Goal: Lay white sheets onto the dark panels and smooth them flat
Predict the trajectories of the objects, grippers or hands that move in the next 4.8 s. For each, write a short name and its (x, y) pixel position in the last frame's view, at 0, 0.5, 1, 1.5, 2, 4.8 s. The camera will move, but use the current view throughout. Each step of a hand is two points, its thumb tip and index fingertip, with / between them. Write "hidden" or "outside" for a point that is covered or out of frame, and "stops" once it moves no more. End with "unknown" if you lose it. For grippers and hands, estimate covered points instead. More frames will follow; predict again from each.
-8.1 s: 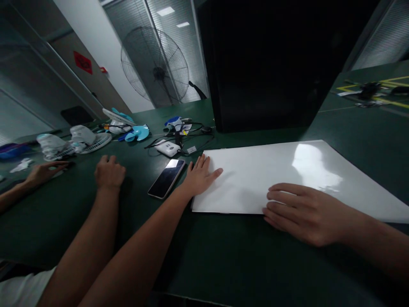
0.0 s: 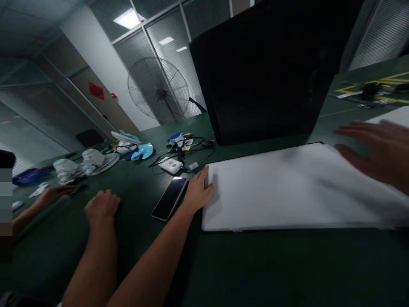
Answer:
thin matte white sheet: (288, 188) (278, 189) (278, 189) hidden hidden hidden
white sheet: (393, 117) (344, 142) (301, 165) (266, 183) (265, 173) hidden
left hand: (212, 184)/(209, 167) (211, 182)/(212, 172) (212, 181)/(212, 172) (219, 184)/(210, 171) (212, 184)/(215, 172) (278, 220)/(283, 215)

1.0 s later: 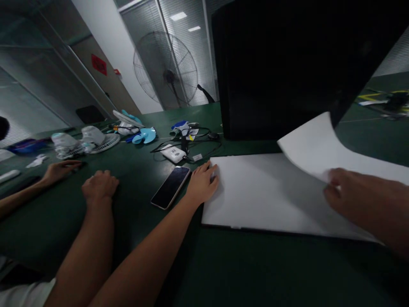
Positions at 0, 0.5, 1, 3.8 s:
white sheet: (332, 179) (293, 190) (289, 179) hidden
left hand: (216, 177)/(216, 167) (223, 180)/(214, 165) (215, 179)/(219, 168) (288, 228)/(292, 222)

